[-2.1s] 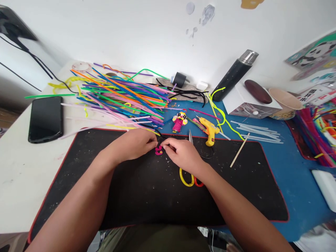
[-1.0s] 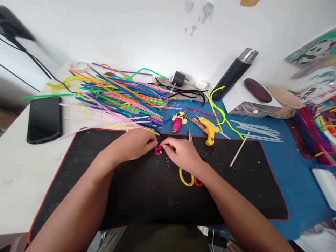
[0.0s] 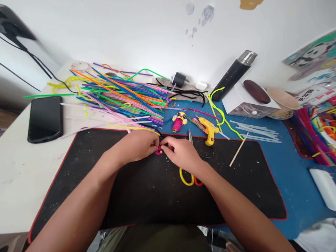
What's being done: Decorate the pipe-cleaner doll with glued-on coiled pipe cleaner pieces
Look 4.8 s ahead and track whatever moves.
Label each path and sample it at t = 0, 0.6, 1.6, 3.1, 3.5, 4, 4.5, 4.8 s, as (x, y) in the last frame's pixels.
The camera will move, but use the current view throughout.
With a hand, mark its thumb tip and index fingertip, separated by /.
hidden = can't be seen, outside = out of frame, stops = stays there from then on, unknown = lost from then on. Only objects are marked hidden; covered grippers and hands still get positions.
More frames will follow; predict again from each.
small magenta pipe cleaner piece: (160, 148) (162, 141) (170, 138) (170, 140) (173, 135) (168, 145) (168, 153) (169, 147)
left hand: (156, 146)/(154, 149) (160, 144)/(160, 144) (171, 140)/(167, 143) (172, 141)/(168, 143) (178, 136)/(172, 139) (171, 142)/(168, 144) (166, 152)/(164, 157) (170, 145)/(169, 148)
right hand: (163, 147)/(160, 147) (166, 141)/(166, 143) (169, 142)/(169, 143) (171, 146)/(172, 147) (173, 139)/(173, 144) (171, 149)/(171, 152) (171, 156)/(171, 159) (171, 151)/(171, 154)

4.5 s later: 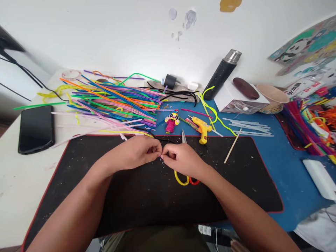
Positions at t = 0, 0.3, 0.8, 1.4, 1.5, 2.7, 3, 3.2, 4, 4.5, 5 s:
small magenta pipe cleaner piece: (161, 155) (162, 149) (161, 149) (163, 144) (163, 144) (163, 147) (162, 147) (161, 147) (160, 147) stops
left hand: (159, 154)/(158, 158) (161, 147)/(161, 149) (161, 148)/(160, 151) (163, 144)/(161, 147) (162, 144)/(160, 147) (163, 143)/(160, 149) (163, 148)/(160, 152) (160, 148)/(157, 152) (158, 148)/(155, 152) (157, 149)/(156, 152) (156, 149)/(155, 152)
right hand: (164, 157)/(165, 160) (164, 152)/(165, 155) (164, 152)/(165, 156) (166, 143)/(166, 146) (166, 145)/(166, 147) (165, 147)/(164, 149) (164, 148)/(163, 150) (164, 149)/(162, 150) (161, 146)/(160, 147) (162, 149)/(160, 150) (162, 150)/(159, 150)

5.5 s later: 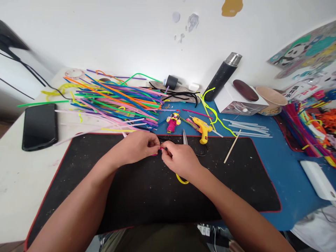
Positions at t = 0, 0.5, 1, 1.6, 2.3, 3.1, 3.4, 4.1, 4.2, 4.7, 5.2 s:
small magenta pipe cleaner piece: (161, 148) (160, 147) (160, 148) (158, 148) (156, 149) stops
left hand: (156, 148)/(157, 151) (155, 146)/(155, 151) (155, 148)/(155, 152) (152, 148)/(153, 153) (152, 147)/(151, 153) (149, 146)/(150, 149) stops
right hand: (164, 150)/(162, 151) (164, 148)/(161, 148) (163, 150)/(160, 150) (163, 148)/(161, 150) (161, 148)/(159, 151) (158, 147)/(156, 149) stops

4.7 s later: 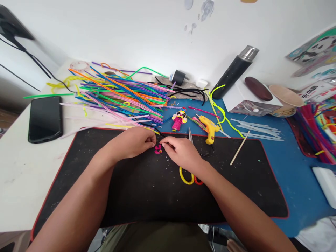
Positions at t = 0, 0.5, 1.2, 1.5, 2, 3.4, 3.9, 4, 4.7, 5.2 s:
small magenta pipe cleaner piece: (158, 148) (158, 148) (159, 147) (159, 147) (160, 145) (167, 142) (167, 142) (167, 142) (163, 143) (161, 142)
left hand: (152, 143)/(154, 147) (152, 143)/(153, 146) (155, 146)/(154, 146) (155, 145)/(154, 147) (156, 144)/(155, 147) (164, 143)/(162, 146) (166, 144)/(162, 147) (167, 143)/(164, 147) (160, 141)/(157, 145) (158, 141)/(156, 143)
right hand: (164, 144)/(159, 145) (165, 145)/(159, 145) (165, 145)/(160, 146) (164, 146)/(160, 147) (163, 145)/(160, 147) (169, 144)/(167, 146) (170, 144)/(167, 146) (170, 144)/(168, 146) (173, 142)/(170, 144) (188, 148)/(185, 151)

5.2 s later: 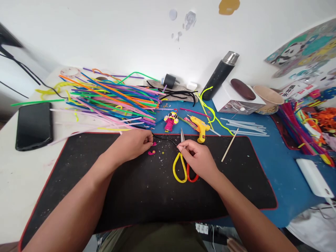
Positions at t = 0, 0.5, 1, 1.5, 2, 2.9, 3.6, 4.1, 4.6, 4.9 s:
yellow hot glue gun: (201, 125) (201, 125) (201, 125) (200, 126) (208, 125) (186, 124) (191, 124) (180, 136) (175, 145) (173, 148)
left hand: (151, 143)/(150, 145) (152, 136)/(152, 139) (158, 130)/(155, 135) (163, 150)/(161, 154) (165, 151)/(163, 156) (184, 157)/(177, 158) (148, 146)/(147, 148) (145, 132)/(142, 134) (153, 132)/(151, 133) (154, 133)/(153, 135)
right hand: (179, 147)/(178, 150) (183, 146)/(181, 149) (201, 134)/(205, 134) (200, 133)/(204, 131) (208, 130)/(213, 131) (186, 136)/(193, 138) (184, 134)/(185, 140) (177, 143)/(175, 148) (172, 155)/(173, 157) (171, 155)/(182, 163)

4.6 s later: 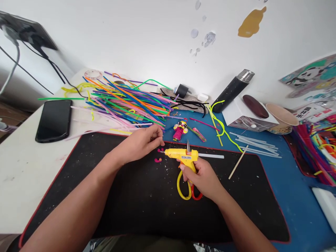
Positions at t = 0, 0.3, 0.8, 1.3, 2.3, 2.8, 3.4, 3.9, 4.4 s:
left hand: (164, 140)/(161, 140) (164, 141)/(162, 142) (162, 143)/(161, 144) (162, 143)/(161, 144) (162, 144)/(159, 145) (157, 137)/(155, 138) (155, 139)/(154, 140) (154, 137)/(153, 138) (154, 136)/(153, 137)
right hand: (179, 166)/(179, 167) (177, 165)/(188, 175) (176, 163)/(191, 174) (176, 163)/(189, 173) (177, 162)/(187, 173) stops

